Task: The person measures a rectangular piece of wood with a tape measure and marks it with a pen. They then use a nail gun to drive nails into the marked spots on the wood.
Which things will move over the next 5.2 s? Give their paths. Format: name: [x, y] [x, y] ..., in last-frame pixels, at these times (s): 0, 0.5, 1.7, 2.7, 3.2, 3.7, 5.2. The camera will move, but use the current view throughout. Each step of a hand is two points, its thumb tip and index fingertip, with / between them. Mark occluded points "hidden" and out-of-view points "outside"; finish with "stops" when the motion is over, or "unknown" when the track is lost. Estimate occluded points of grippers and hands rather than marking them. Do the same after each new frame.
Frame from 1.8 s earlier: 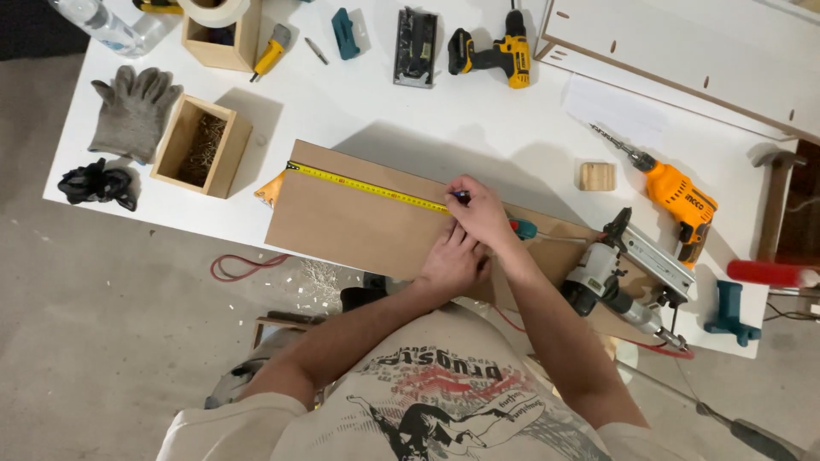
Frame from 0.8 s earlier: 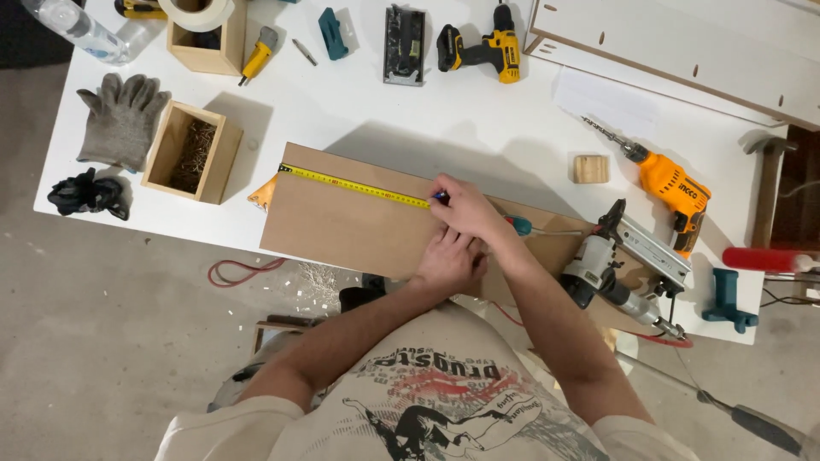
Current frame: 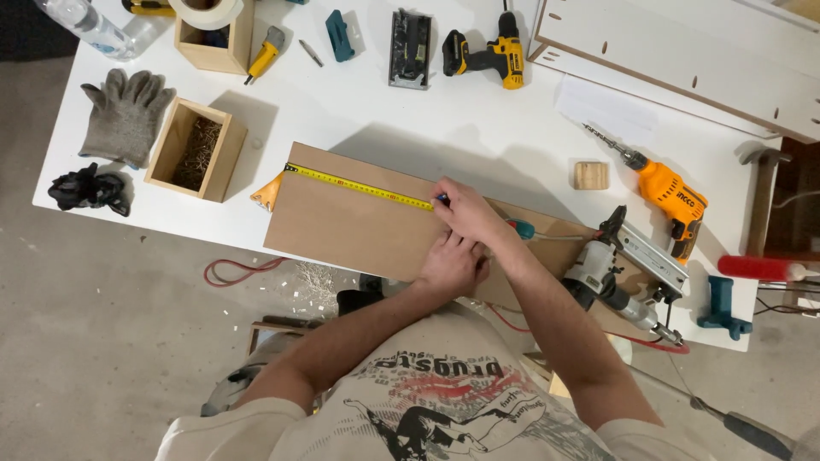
teal tape measure with yellow blade: [523, 230] [523, 230] [496, 249] [496, 248] [518, 251] stops
short blue pen: [442, 199] [458, 191] [494, 234] [493, 231] [472, 221] [450, 211] [442, 222]
left hand: [489, 263]/[484, 242] [488, 262]/[486, 237] [483, 282]/[486, 251] [483, 281]/[488, 246] [485, 283]/[487, 250] [489, 281]/[479, 265] [483, 282]/[479, 266]
right hand: [432, 205]/[435, 198] [446, 192]/[442, 185] [491, 258]/[482, 242] [489, 254]/[482, 240] [451, 226]/[433, 194] [438, 237]/[437, 229] [430, 223]/[428, 212]

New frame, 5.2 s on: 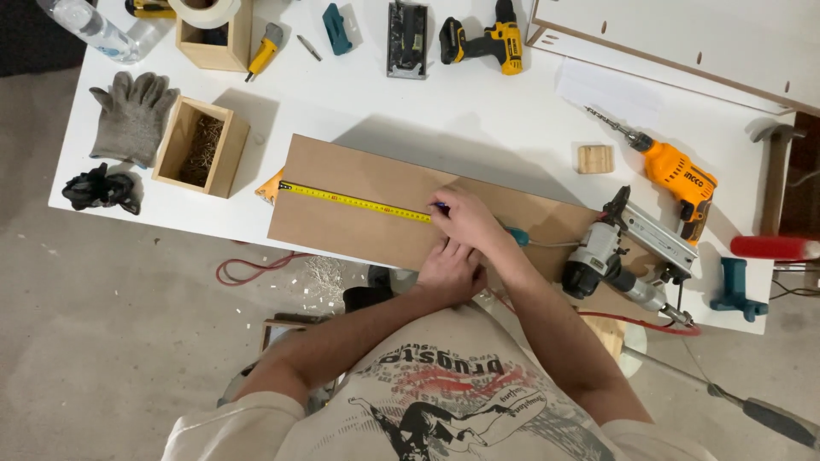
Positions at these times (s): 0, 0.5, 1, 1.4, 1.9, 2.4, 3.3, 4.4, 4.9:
teal tape measure with yellow blade: [518, 237] [518, 237] [518, 237] [518, 237] [495, 232] [491, 246] [490, 259] [511, 260] [511, 260]
short blue pen: [441, 207] [438, 211] [435, 214] [434, 213] [496, 208] [487, 229] [485, 245] [432, 237] [430, 238]
left hand: [484, 266]/[479, 250] [485, 267]/[480, 251] [485, 265]/[478, 252] [484, 263]/[478, 252] [481, 264]/[484, 233] [480, 277]/[483, 243] [477, 291]/[481, 257] [477, 289]/[469, 277] [473, 288]/[466, 282]
right hand: [429, 209]/[426, 199] [430, 215]/[431, 206] [429, 217]/[431, 210] [428, 217]/[433, 211] [492, 224]/[484, 219] [482, 255]/[478, 237] [481, 268]/[477, 255] [421, 238]/[422, 229] [422, 240]/[424, 232]

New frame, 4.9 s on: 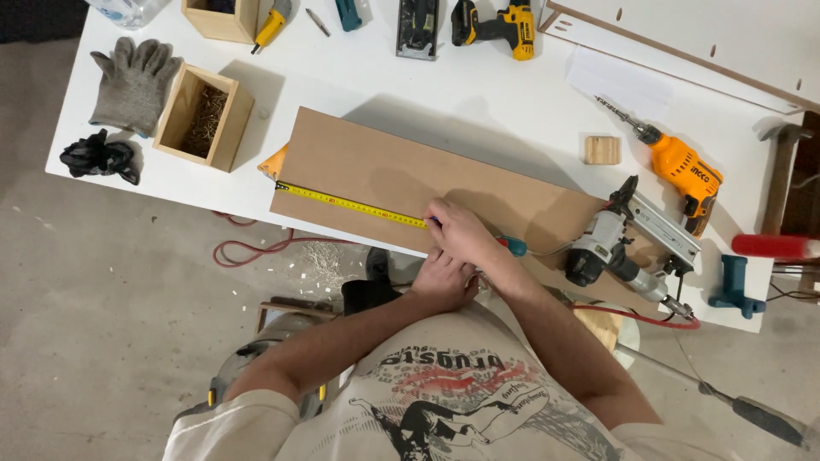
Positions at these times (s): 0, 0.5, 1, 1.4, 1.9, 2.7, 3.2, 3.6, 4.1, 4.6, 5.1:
teal tape measure with yellow blade: [514, 246] [514, 246] [481, 238] [380, 185] [312, 177] stops
short blue pen: [434, 222] hidden hidden hidden hidden [357, 155] stops
gray and black pneumatic nail gun: [625, 247] [625, 247] [625, 247] [625, 247] [625, 247] [620, 243] [733, 325] [521, 251] [482, 210] stops
left hand: [476, 273]/[469, 267] [475, 273]/[477, 252] [430, 223]/[440, 213] [377, 210]/[356, 164] [324, 188]/[309, 153] [512, 283]/[503, 288] [501, 293]/[503, 291] [417, 215]/[434, 205] [429, 223]/[432, 201] [431, 226]/[432, 205] [426, 228]/[428, 207]
right hand: [426, 223]/[429, 215] [462, 224]/[448, 209] [471, 247]/[475, 225] [365, 193]/[375, 179] [349, 173]/[334, 160] [608, 283]/[618, 257] [732, 362]/[724, 358] [514, 291]/[553, 271] [468, 237]/[500, 226] [475, 231]/[501, 223] [476, 229]/[497, 223]

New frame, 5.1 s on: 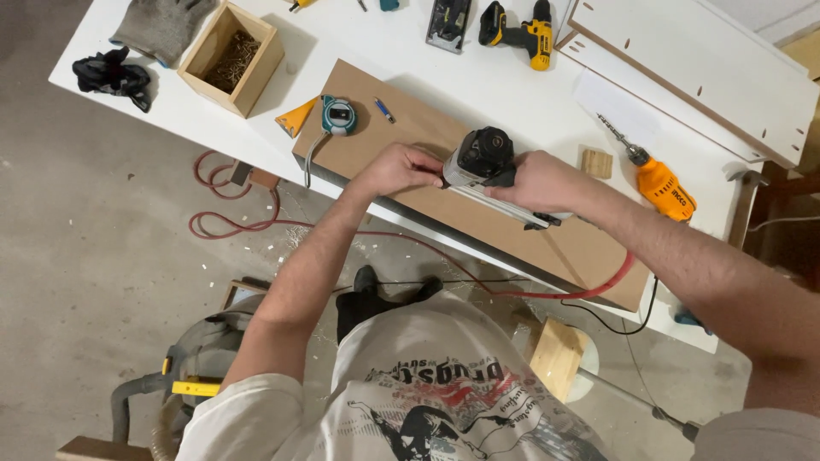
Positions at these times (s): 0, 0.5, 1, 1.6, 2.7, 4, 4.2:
gray and black pneumatic nail gun: [493, 173] [516, 140] [519, 121] [515, 121] [507, 141] [527, 155] [603, 210]
left hand: [443, 186]/[448, 167] [461, 157]/[465, 138] [465, 138]/[470, 119] [464, 139]/[470, 119] [456, 155]/[462, 136] [451, 144]/[457, 131] [443, 142]/[450, 125]
right hand: [491, 192]/[507, 194] [511, 162]/[544, 169] [512, 141]/[550, 152] [515, 147]/[543, 152] [528, 168]/[527, 161] [520, 182]/[540, 182] [590, 237]/[595, 253]

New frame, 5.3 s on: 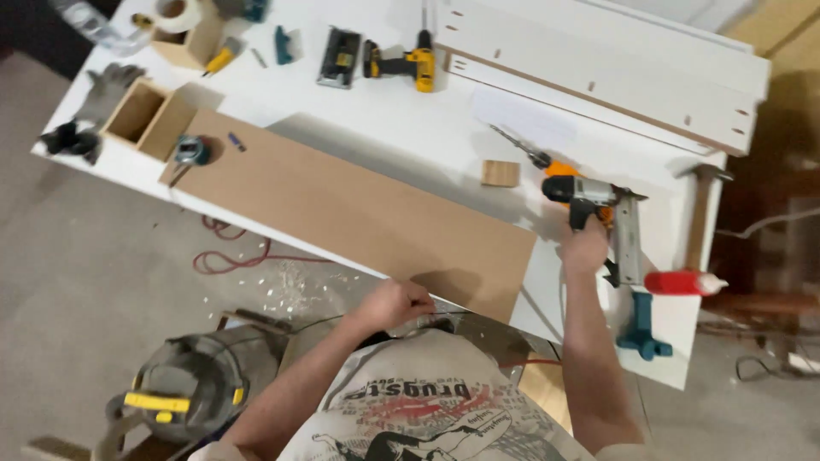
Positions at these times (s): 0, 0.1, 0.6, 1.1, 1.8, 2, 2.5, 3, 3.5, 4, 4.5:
teal tape measure with yellow blade: [192, 151] [192, 151] [191, 149] [192, 158] [352, 237] [414, 247] [456, 243] [464, 219] stops
short blue pen: [237, 142] [237, 142] [237, 142] [237, 142] [237, 142] [237, 142] [237, 142] [237, 142] [238, 154] [331, 219] [427, 231]
left hand: [434, 311]/[432, 307] [402, 285]/[387, 291] [214, 170]/[193, 157] [205, 161]/[184, 137] [270, 187]/[269, 179] [164, 136]/[163, 133] [171, 115]/[171, 114] [204, 110]/[198, 110] [232, 152]/[238, 149] [329, 227]/[337, 216] [390, 221]/[395, 194]
right hand: [565, 223]/[586, 218] [563, 223]/[588, 216] [559, 223]/[592, 220] [560, 210]/[575, 207] [335, 243]/[333, 220] [408, 253]/[410, 232] [443, 249]/[456, 233] [457, 225]/[465, 212] [453, 229]/[469, 206] [365, 244]/[375, 220] [428, 233]/[430, 231]

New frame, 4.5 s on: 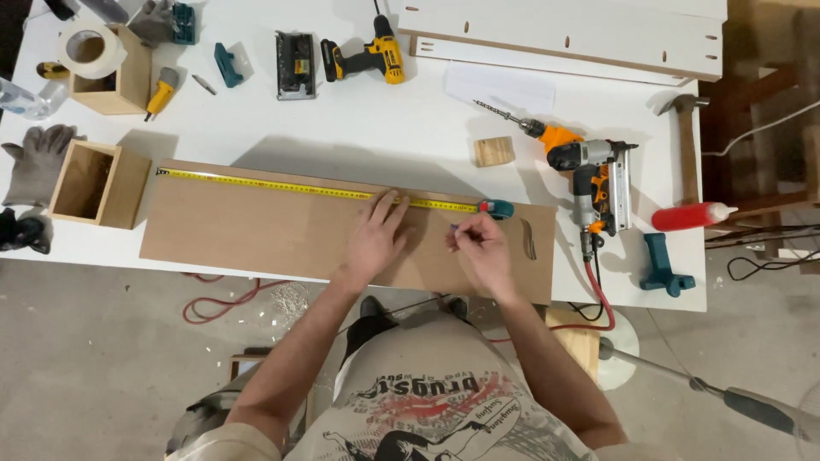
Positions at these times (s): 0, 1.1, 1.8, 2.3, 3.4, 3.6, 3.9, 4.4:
short blue pen: [456, 232] [485, 200] [485, 205] [484, 203] [484, 201] [469, 200] [445, 198] [436, 203]
right hand: [457, 233]/[460, 231] [475, 216]/[474, 208] [475, 224]/[475, 213] [475, 220]/[473, 210] [472, 217]/[473, 210] [480, 200]/[468, 190] [431, 200]/[433, 193] [429, 205]/[427, 201]

